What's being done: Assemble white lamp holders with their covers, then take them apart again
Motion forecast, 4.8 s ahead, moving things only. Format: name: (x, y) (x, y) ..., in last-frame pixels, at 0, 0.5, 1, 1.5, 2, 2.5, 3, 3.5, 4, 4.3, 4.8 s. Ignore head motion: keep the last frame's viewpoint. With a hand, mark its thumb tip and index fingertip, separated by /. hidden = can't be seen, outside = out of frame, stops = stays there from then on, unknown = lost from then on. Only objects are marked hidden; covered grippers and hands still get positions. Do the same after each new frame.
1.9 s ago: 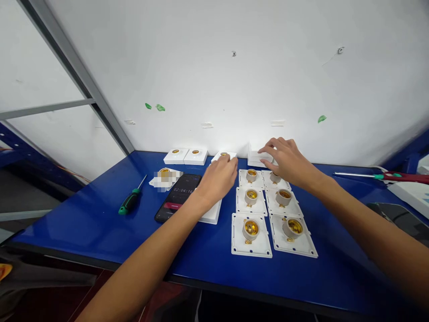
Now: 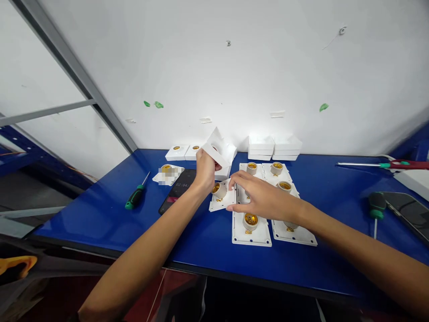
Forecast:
white square lamp holder cover: (217, 148) (220, 148) (222, 149) (222, 150) (239, 159) (269, 130) (314, 142) (305, 157) (294, 153) (292, 152) (295, 153)
white square lamp holder cover: (223, 173) (223, 173) (223, 173) (223, 173) (223, 173) (223, 173) (223, 173) (225, 166) (226, 167) (226, 168) (258, 168)
white lamp holder base with brass socket: (222, 195) (212, 224) (212, 224) (217, 219) stops
left hand: (219, 151)/(212, 155) (218, 146)/(212, 154) (219, 145)/(215, 152) (219, 146)/(216, 153) (232, 147)/(235, 158) (230, 164)/(224, 157) (236, 176)/(221, 158) (232, 176)/(221, 159) (233, 177)/(222, 158) (234, 181)/(224, 161) (261, 187)/(256, 155)
right hand: (227, 208)/(230, 195) (220, 248)/(223, 222) (223, 248)/(227, 219) (228, 237)/(230, 222) (241, 173)/(239, 163) (270, 137)/(264, 136) (324, 144)/(321, 144) (313, 160)/(302, 157) (300, 158)/(290, 156) (296, 158)/(286, 156) (269, 188)/(264, 149)

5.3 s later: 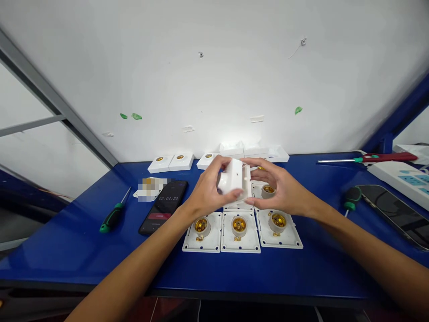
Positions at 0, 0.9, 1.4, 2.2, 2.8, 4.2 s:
white square lamp holder cover: (232, 179) (195, 158) (197, 160) (277, 143) (276, 148) (277, 150)
white square lamp holder cover: (207, 160) (207, 160) (207, 160) (207, 160) (209, 161) (233, 176)
white lamp holder base with brass socket: (247, 182) (208, 198) stops
left hand: (242, 187)/(234, 164) (170, 143)/(192, 145) (175, 143)/(196, 149) (212, 171)/(215, 166) (210, 164)/(211, 158) (225, 157)/(220, 170)
right hand: (248, 203)/(239, 162) (213, 213)/(214, 206) (216, 208)/(219, 208) (288, 142)/(290, 146) (287, 153)/(282, 152) (242, 195)/(243, 163)

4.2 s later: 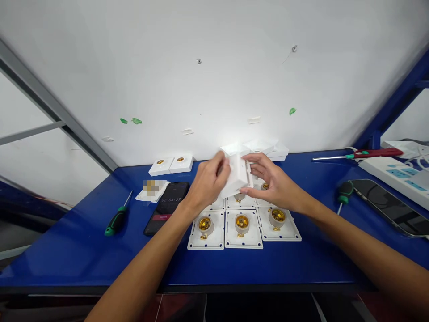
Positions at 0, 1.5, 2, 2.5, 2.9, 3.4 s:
white square lamp holder cover: (275, 148) (275, 148) (254, 152) (270, 152) stops
white square lamp holder cover: (234, 175) (173, 156) (177, 155) (186, 158) (216, 158) (272, 146)
white lamp holder base with brass socket: (248, 175) (203, 180) stops
left hand: (226, 158)/(221, 170) (166, 144)/(172, 158) (167, 144)/(175, 157) (178, 145)/(184, 159) (222, 156)/(219, 158) (215, 160)/(218, 164)
right hand: (243, 193)/(243, 163) (234, 169)/(230, 169) (253, 153)/(254, 151) (235, 154)/(235, 152) (227, 177)/(228, 175) (275, 147)/(274, 150)

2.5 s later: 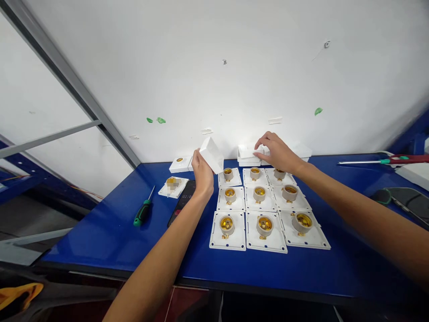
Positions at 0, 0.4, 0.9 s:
white square lamp holder cover: (212, 156) (248, 156) (297, 147)
left hand: (203, 143)/(206, 157) (245, 155)/(242, 157) (236, 159)/(239, 163)
right hand: (255, 154)/(255, 152) (252, 176)/(253, 174) (298, 148)/(297, 151)

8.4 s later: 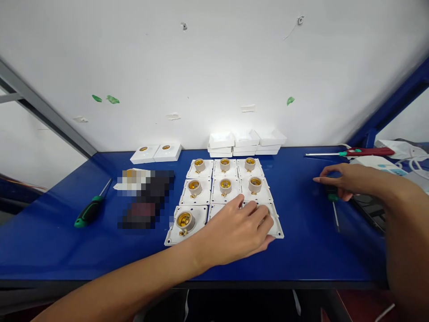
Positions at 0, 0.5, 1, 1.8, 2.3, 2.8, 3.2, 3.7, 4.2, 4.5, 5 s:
white lamp holder base with brass socket: (267, 222) (266, 229) (264, 234) (259, 228) (256, 226) (255, 224) (254, 223) (253, 223) (250, 224) (250, 224) (255, 225)
green and black screwdriver: (332, 194) (324, 194) (270, 181) (265, 185) (266, 184) (269, 184) (273, 185) (270, 200) (269, 199) (270, 197) (291, 182)
left hand: (276, 239)/(265, 222) (263, 228)/(263, 232) (269, 245)/(276, 249) (272, 251)/(257, 243) (269, 246)/(257, 241) (264, 241)/(256, 241) (265, 240)/(254, 240) (266, 243)/(249, 240) (263, 248)/(248, 251) (267, 268)/(240, 271) (258, 227)/(255, 217)
right hand: (308, 178)/(323, 181) (304, 180)/(311, 178) (270, 165)/(268, 167) (259, 167)/(257, 160) (260, 169)/(255, 161) (260, 172)/(252, 165) (262, 174)/(260, 177) (257, 182)/(261, 188) (257, 182)/(260, 187) (257, 181)/(259, 186) (267, 169)/(273, 167)

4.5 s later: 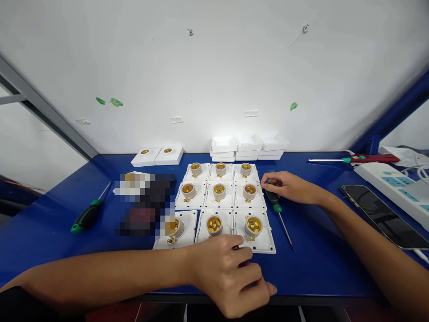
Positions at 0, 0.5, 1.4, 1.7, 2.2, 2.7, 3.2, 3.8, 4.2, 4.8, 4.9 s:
white lamp holder base with brass socket: (254, 230) (259, 233) (263, 235) stops
green and black screwdriver: (276, 204) (287, 185) (306, 185) (293, 201) (288, 201) (289, 202) (282, 199) (269, 196) (274, 208) (284, 217) (283, 217)
left hand: (273, 281)/(245, 283) (263, 235)/(259, 224) (269, 247)/(267, 229) (267, 244)/(268, 229) (269, 244)/(269, 228) (271, 245)/(269, 229) (268, 245)/(270, 227) (267, 244)/(274, 227) stops
right hand: (260, 186)/(262, 192) (272, 175)/(277, 172) (289, 177)/(296, 169) (276, 195)/(283, 185) (269, 187)/(273, 191) (273, 189)/(276, 197) (263, 205)/(259, 188) (261, 210)/(252, 183) (274, 215)/(261, 203) (292, 227)/(282, 223) (291, 228)/(283, 224)

